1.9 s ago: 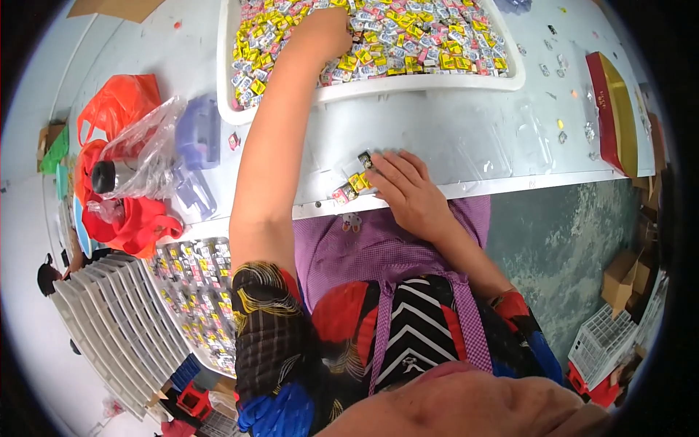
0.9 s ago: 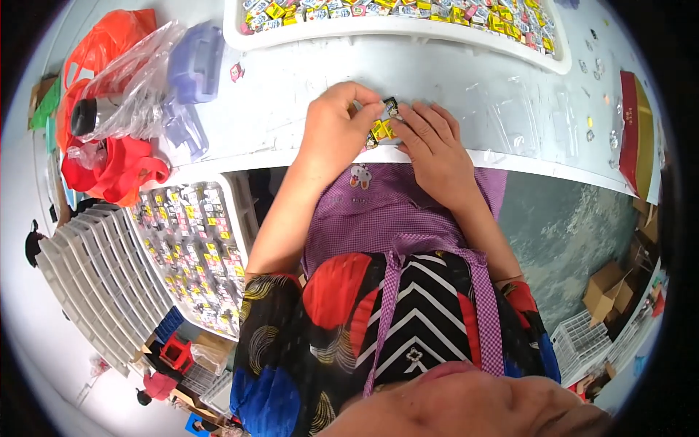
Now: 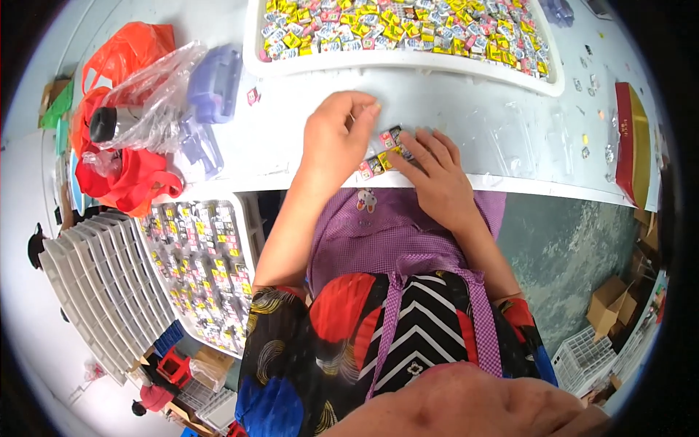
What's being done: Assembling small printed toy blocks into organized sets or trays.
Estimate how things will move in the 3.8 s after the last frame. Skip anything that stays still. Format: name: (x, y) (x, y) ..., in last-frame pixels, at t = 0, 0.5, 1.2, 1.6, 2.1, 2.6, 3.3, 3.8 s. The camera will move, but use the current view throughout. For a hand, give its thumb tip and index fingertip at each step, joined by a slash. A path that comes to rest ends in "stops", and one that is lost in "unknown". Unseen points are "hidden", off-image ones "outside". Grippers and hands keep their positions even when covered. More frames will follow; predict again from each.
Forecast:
clear plastic block tray: (381, 154) (378, 158) (389, 150) (389, 151) (381, 154) (399, 146) (299, 213) (281, 137)
left hand: (371, 110)/(367, 104) outside (371, 142)/(365, 134) (377, 144)/(371, 142) (337, 90)/(337, 75) (391, 143)/(381, 122) (279, 201)/(279, 196) (260, 128)/(256, 122)
right hand: (418, 172)/(393, 154) (414, 172)/(393, 153) (422, 164)/(412, 141) (412, 170)/(401, 149) (414, 167)/(401, 146) (421, 163)/(409, 138) (339, 146)/(321, 137) (428, 171)/(415, 157)

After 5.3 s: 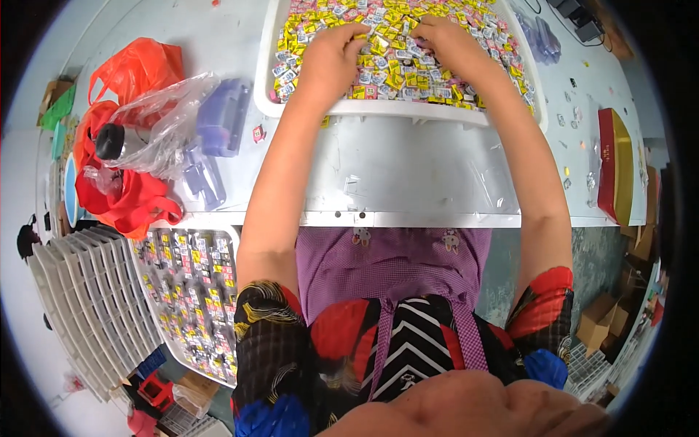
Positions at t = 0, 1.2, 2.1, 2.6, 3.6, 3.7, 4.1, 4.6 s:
clear plastic block tray: hidden (400, 197) (385, 192) (404, 198) (367, 199) (367, 198) (388, 196) (387, 195)
left hand: (361, 45)/(362, 29) (390, 190)/(388, 183) (378, 171)/(376, 164) (385, 180)/(388, 172) (346, 202)/(345, 170) (346, 202)/(346, 173) (357, 209)/(365, 197) (357, 221)/(372, 211)
right hand: (429, 44)/(415, 37) (410, 198)/(413, 194) (410, 209)/(389, 193) (432, 192)/(427, 187) (383, 201)/(371, 190) (387, 204)/(371, 189) (415, 177)/(409, 160) (429, 184)/(420, 168)

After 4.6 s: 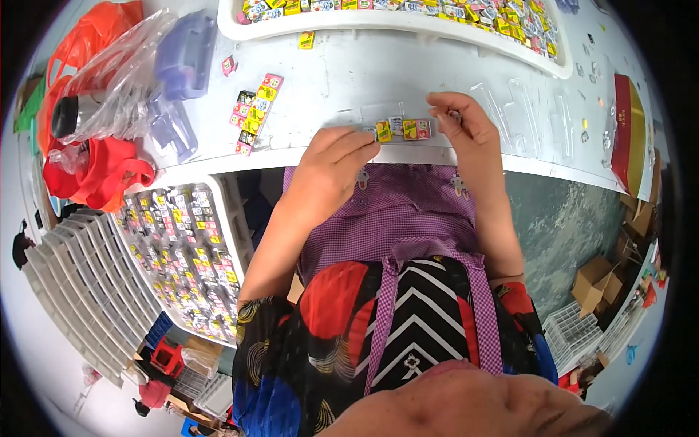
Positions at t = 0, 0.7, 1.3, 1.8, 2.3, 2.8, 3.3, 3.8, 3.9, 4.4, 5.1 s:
clear plastic block tray: (391, 127) (394, 131) (391, 130) (389, 129) (389, 129) (358, 126) (359, 129) (382, 128) (384, 130) (385, 129) (379, 127)
white toy block: hidden hidden (408, 118) (332, 132) (341, 130) (326, 130) (346, 128) stops
left hand: (354, 158)/(373, 146) (374, 151)/(385, 138) (404, 135)/(400, 103) (326, 134)/(329, 117) (337, 139)/(338, 125) (325, 138)/(322, 125) (345, 136)/(341, 124) (351, 142)/(348, 123) (351, 146)/(348, 123) (343, 158)/(334, 122) (446, 4)/outside
right hand: (440, 117)/(430, 98) (418, 136)/(408, 117) (421, 124)/(412, 89) outside outside (368, 126)/(359, 116) (371, 126)/(362, 122) (417, 129)/(409, 120) (424, 129)/(417, 120) (518, 71)/(523, 55) (474, 4)/(483, 1)

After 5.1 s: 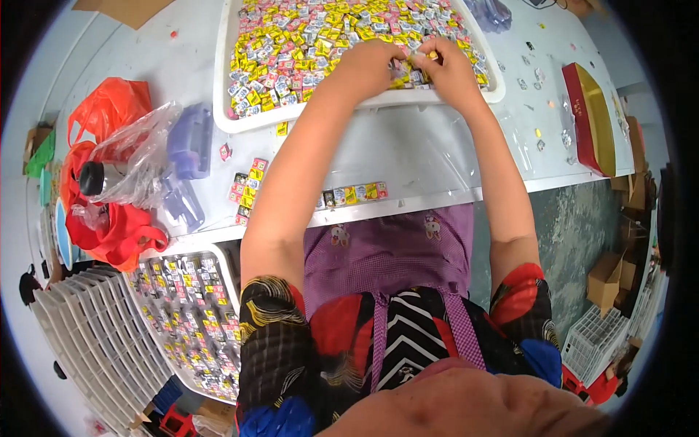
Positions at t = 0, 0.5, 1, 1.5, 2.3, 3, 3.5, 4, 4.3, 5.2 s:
left hand: (391, 70)/(396, 56) (384, 65)/(377, 60) (340, 140)/(341, 133) (345, 172)/(348, 168) (325, 191)/(343, 173) (326, 201)/(345, 180) (324, 205)/(344, 187) (313, 204)/(341, 182) (313, 202)/(337, 183) (309, 201)/(346, 181)
right hand: (414, 63)/(421, 57) (435, 51)/(436, 42) (363, 171)/(361, 159) (368, 172)/(365, 160) (372, 183)/(364, 173) (379, 165)/(378, 153) (357, 171)/(355, 164) (352, 172)/(352, 168) (350, 173)/(348, 169) (432, 77)/(434, 60)

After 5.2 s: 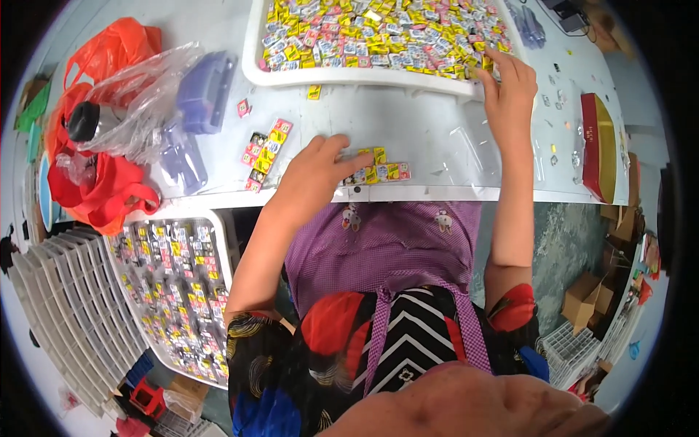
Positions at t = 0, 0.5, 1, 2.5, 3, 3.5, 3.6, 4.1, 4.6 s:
clear plastic block tray: (376, 168) (369, 164) (375, 166) (363, 168) (346, 169) (366, 165) (369, 164) (300, 148) (265, 144)
pink toy block: hidden hidden (401, 139) (357, 156) (358, 154) (359, 152) (362, 151) hidden hidden
left hand: (325, 174)/(369, 159) (324, 161)/(357, 146) (334, 170)/(364, 158) (327, 165)/(353, 152) (347, 121)/(354, 105) (352, 146)/(352, 134) (351, 141)/(351, 130) (271, 147)/(271, 145) (235, 155)/(227, 150)
right hand: (473, 72)/(479, 57) (434, 57)/(448, 56) (400, 142)/(397, 131) (384, 160)/(379, 137) (355, 212)/(354, 160) (389, 191)/(381, 149) (400, 186)/(390, 144) unknown

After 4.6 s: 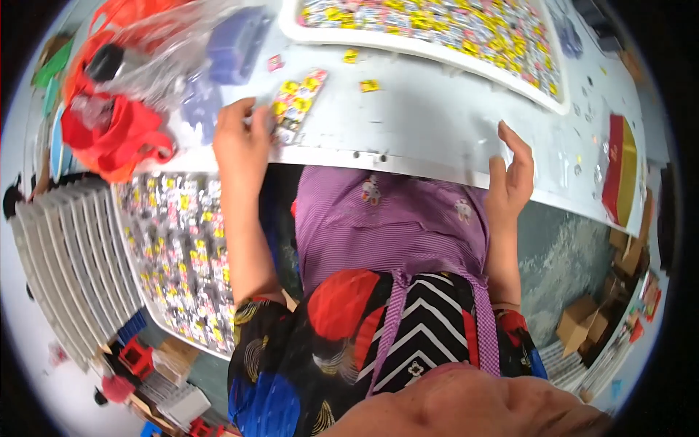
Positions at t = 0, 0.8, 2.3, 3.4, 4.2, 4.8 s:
clear plastic block tray: hidden (412, 133) (409, 143) (437, 138) (451, 122) (451, 122)
left hand: (261, 111)/(253, 105) (405, 110)/(411, 89) (404, 129)/(415, 117) (424, 147)/(429, 138) (427, 124)/(440, 113) (458, 37)/(457, 36)
right hand: (489, 159)/(502, 131) (393, 164)/(393, 136) (423, 126)/(421, 117) (447, 136)/(442, 124) (529, 95)/(532, 82) (521, 77)/(523, 71)

